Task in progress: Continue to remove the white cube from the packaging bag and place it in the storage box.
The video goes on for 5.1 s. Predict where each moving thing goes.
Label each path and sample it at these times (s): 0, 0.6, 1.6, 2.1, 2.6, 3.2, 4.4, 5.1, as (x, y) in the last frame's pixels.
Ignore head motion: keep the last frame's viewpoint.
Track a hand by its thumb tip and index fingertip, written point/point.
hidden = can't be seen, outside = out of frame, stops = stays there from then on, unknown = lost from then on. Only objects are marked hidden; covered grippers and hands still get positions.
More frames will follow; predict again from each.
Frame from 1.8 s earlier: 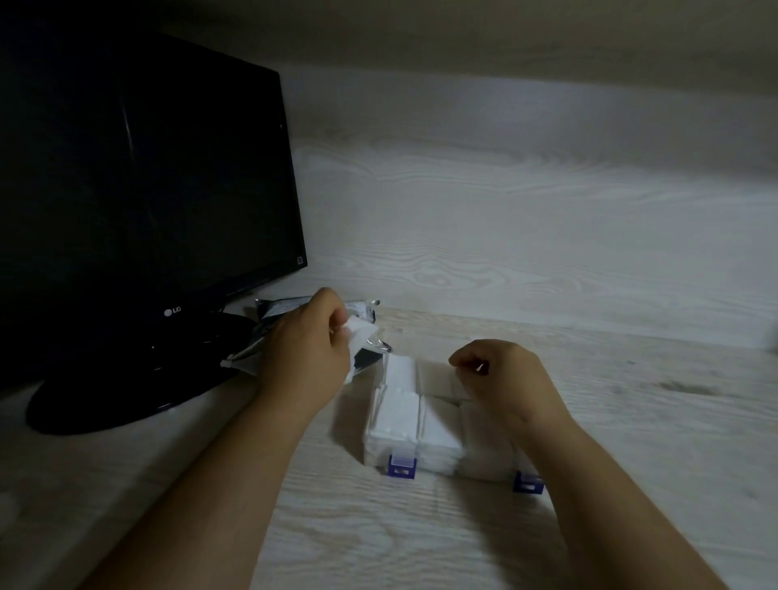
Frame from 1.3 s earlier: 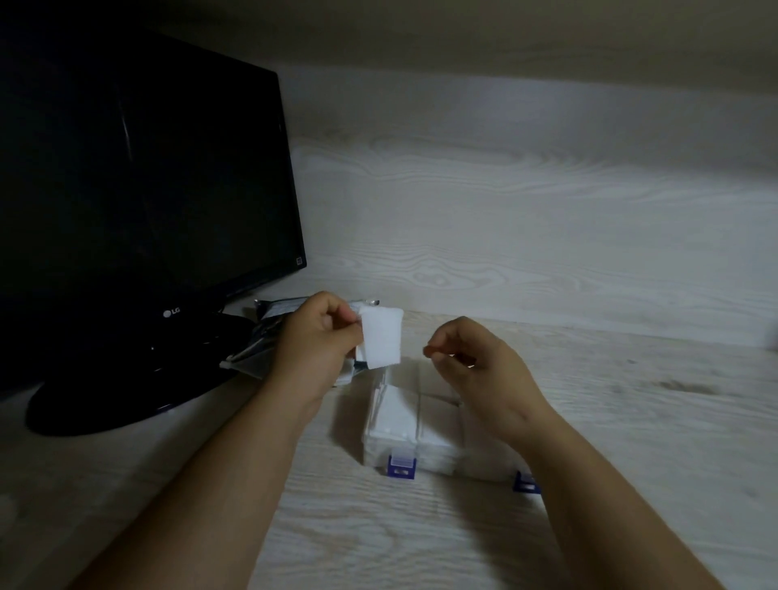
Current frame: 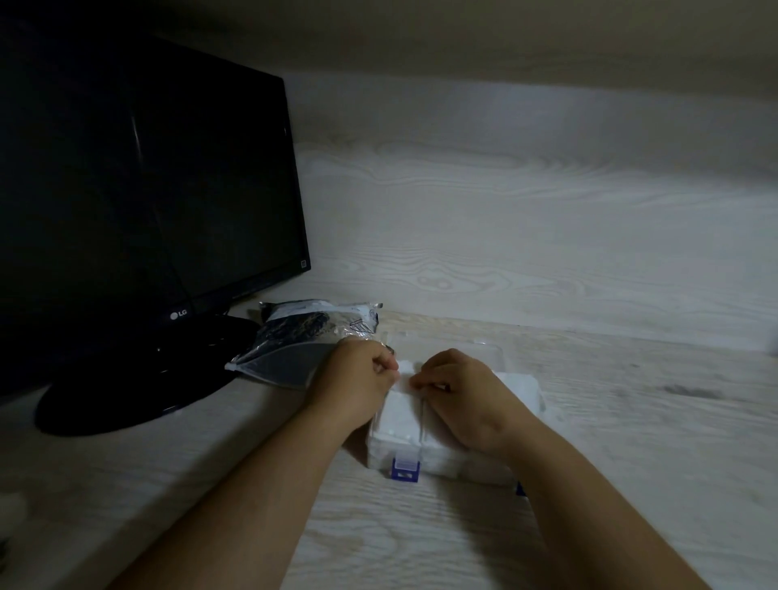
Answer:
white square pad: hidden hidden hidden hidden (346, 374) (346, 376) (378, 335) (411, 348)
left hand: (397, 371)/(400, 370) (395, 357)/(395, 374) (400, 384)/(400, 367) (358, 360)/(381, 357) (337, 378)/(343, 358) (327, 369)/(335, 367) (363, 327)/(349, 312) (390, 349)/(385, 333)
right hand: (424, 383)/(407, 380) (442, 384)/(412, 386) (435, 390)/(406, 389) (452, 371)/(420, 366) (453, 373)/(422, 366) (452, 373)/(423, 368) (453, 359)/(433, 351) (431, 357)/(415, 347)

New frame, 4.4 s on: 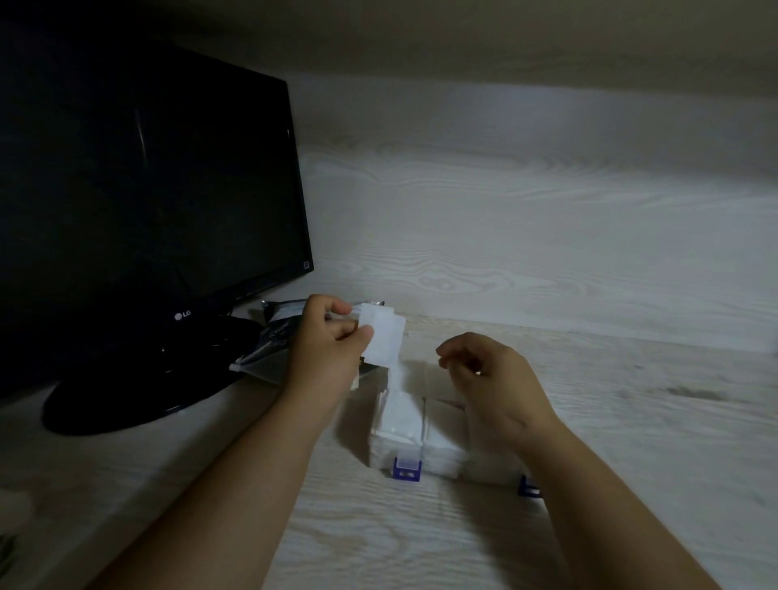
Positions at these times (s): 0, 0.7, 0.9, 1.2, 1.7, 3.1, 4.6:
white square pad: (381, 336) (413, 349) (414, 349) (414, 348) (411, 360) (405, 381) (408, 379)
left hand: (365, 328)/(351, 313) (392, 349)/(387, 334) (394, 350)/(391, 334) (393, 351)/(388, 337) (394, 358)/(393, 352) (400, 382)/(407, 376) (354, 388)/(347, 359)
right hand: (455, 360)/(435, 352) (433, 357)/(417, 348) (426, 361)/(414, 346) (429, 359)/(416, 347) (434, 366)/(410, 352) (430, 384)/(407, 383) (453, 370)/(429, 368)

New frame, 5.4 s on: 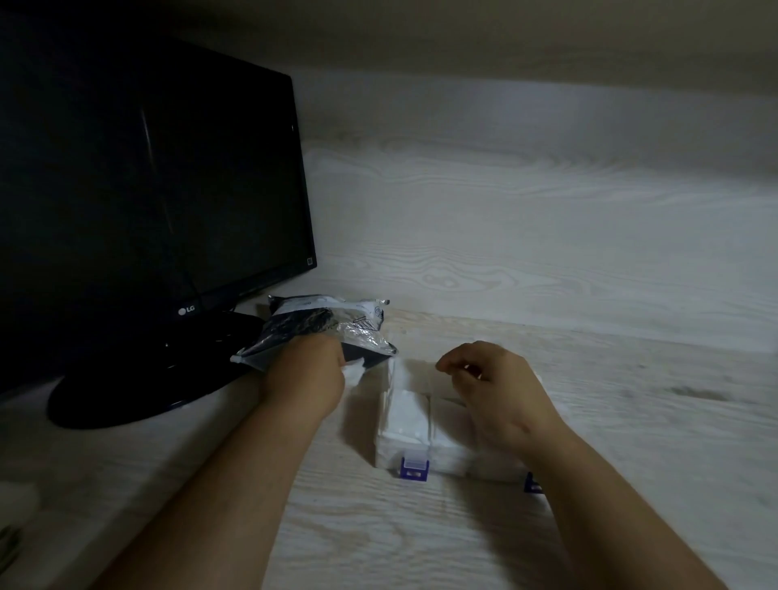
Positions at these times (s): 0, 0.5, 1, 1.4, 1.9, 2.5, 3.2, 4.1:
white square pad: (353, 371) (362, 352) (396, 335) (427, 344) (451, 361) (444, 381) stops
left hand: (336, 362)/(339, 362) (341, 340)/(352, 337) (374, 336)/(371, 326) (406, 345)/(401, 339) (435, 364)/(441, 360) (432, 378)/(437, 360) stops
right hand: (459, 370)/(433, 366) (479, 353)/(453, 348) (475, 356)/(449, 348) (454, 352)/(436, 348) (462, 359)/(454, 354) (462, 376)/(444, 368) (460, 379)/(440, 375) (458, 379)/(445, 371)

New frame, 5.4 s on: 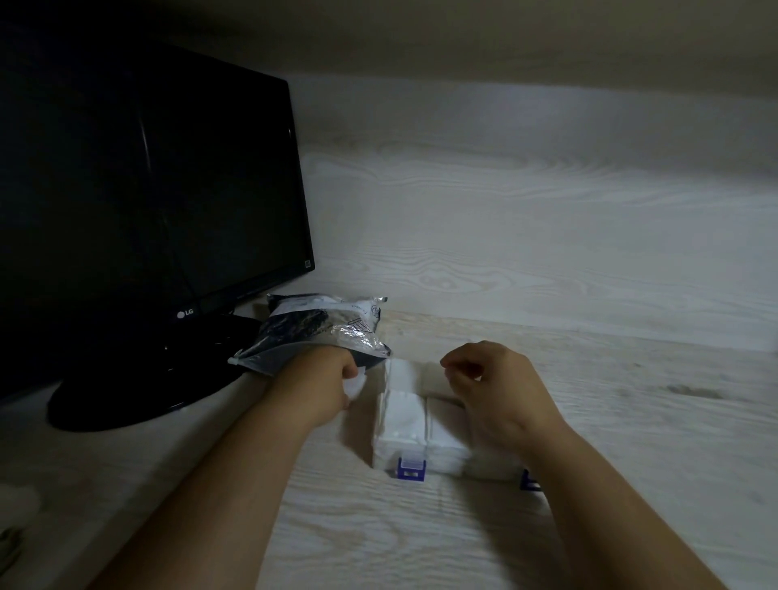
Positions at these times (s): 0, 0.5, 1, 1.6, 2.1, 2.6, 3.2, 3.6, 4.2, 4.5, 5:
white square pad: (353, 383) (355, 377) (380, 349) (406, 354) (410, 353) (409, 373) stops
left hand: (354, 400)/(357, 375) (349, 356)/(352, 361) (369, 326)/(361, 327) (378, 346)/(386, 336) (391, 349)/(389, 341) (397, 364)/(401, 356) (396, 370)/(395, 360) (394, 371)/(396, 361) (389, 372)/(400, 363) (346, 348)/(366, 347) (342, 386)/(355, 369)
right hand: (452, 366)/(439, 360) (454, 365)/(441, 359) (453, 354)/(443, 348) (431, 360)/(416, 355) (430, 361)/(411, 348) (430, 372)/(412, 360) (432, 386)/(418, 389) (429, 380)/(411, 378) (430, 380)/(409, 381) (449, 366)/(421, 358) (452, 366)/(426, 355)

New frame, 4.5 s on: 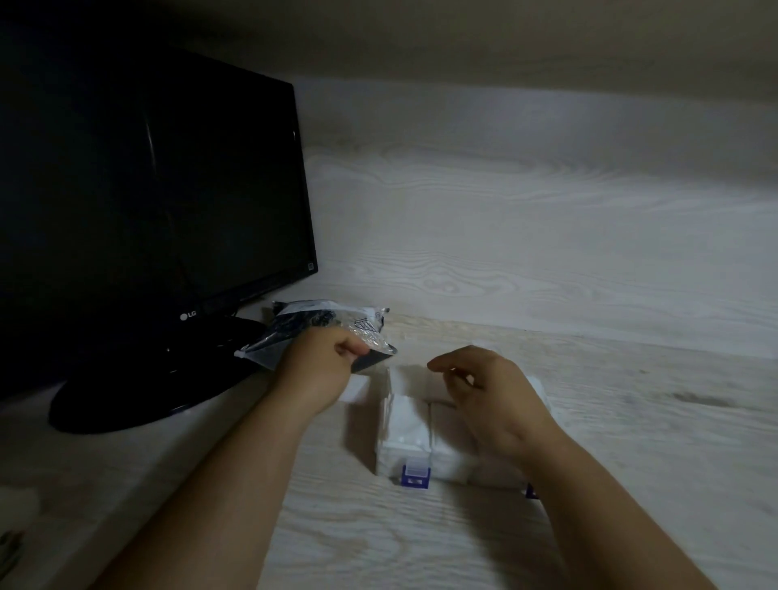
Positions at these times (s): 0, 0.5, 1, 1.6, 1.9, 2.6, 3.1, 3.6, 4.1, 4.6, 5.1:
white square pad: (356, 388) (355, 390) (354, 392) (354, 391) (354, 367) (422, 348) (443, 355) (445, 384) stops
left hand: (349, 351)/(369, 351) (344, 390)/(358, 373) (347, 384)/(354, 377) (340, 376)/(350, 374) (330, 356)/(341, 358) (404, 338)/(401, 331) (428, 355)/(435, 351) (437, 384)/(441, 381) (434, 380)/(440, 372) (397, 348)/(420, 345) (357, 372)/(371, 371)
right hand: (452, 371)/(424, 363) (455, 371)/(429, 360) (454, 371)/(430, 361) (454, 369)/(431, 361) (456, 368)/(433, 358) (444, 354)/(454, 353) (458, 359)/(453, 355) (459, 375)/(446, 379) (459, 382)/(448, 389) (461, 367)/(445, 363) (460, 367)/(444, 363)

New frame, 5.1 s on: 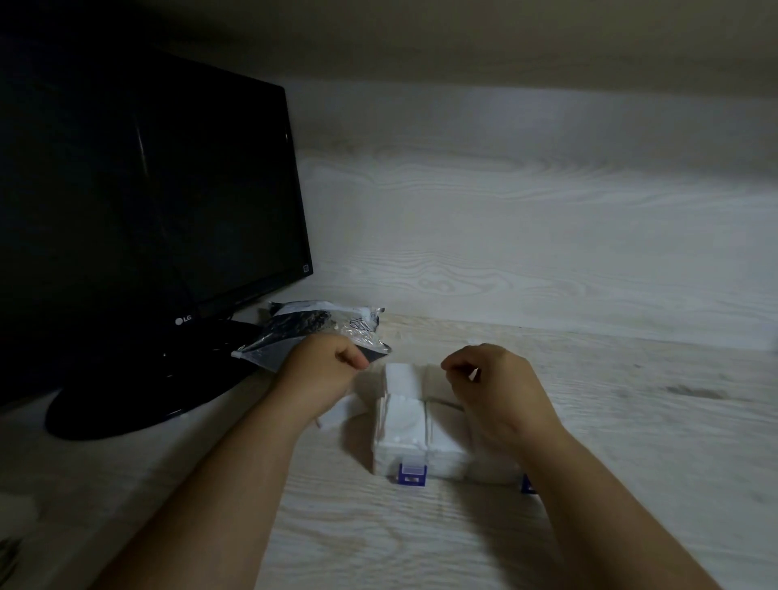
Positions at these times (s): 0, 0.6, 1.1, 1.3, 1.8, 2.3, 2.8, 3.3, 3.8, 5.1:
white square pad: (343, 410) (355, 405) (356, 401) (360, 382) (373, 341) (410, 347) (414, 354) (408, 378) stops
left hand: (353, 372)/(367, 371) (360, 410)/(352, 399) (358, 390)/(352, 392) (358, 369)/(353, 379) (366, 328)/(368, 326) (397, 339)/(407, 335) (399, 354)/(391, 342) (402, 371)/(405, 370) (394, 375)/(396, 359) (349, 391)/(355, 385)
right hand: (455, 365)/(439, 361) (453, 367)/(439, 362) (451, 368)/(439, 363) (452, 369)/(440, 365) (447, 357)/(439, 348) (423, 351)/(440, 346) (422, 362)/(425, 361) (422, 376)/(413, 383) (427, 383)/(410, 385) (454, 361)/(435, 356)

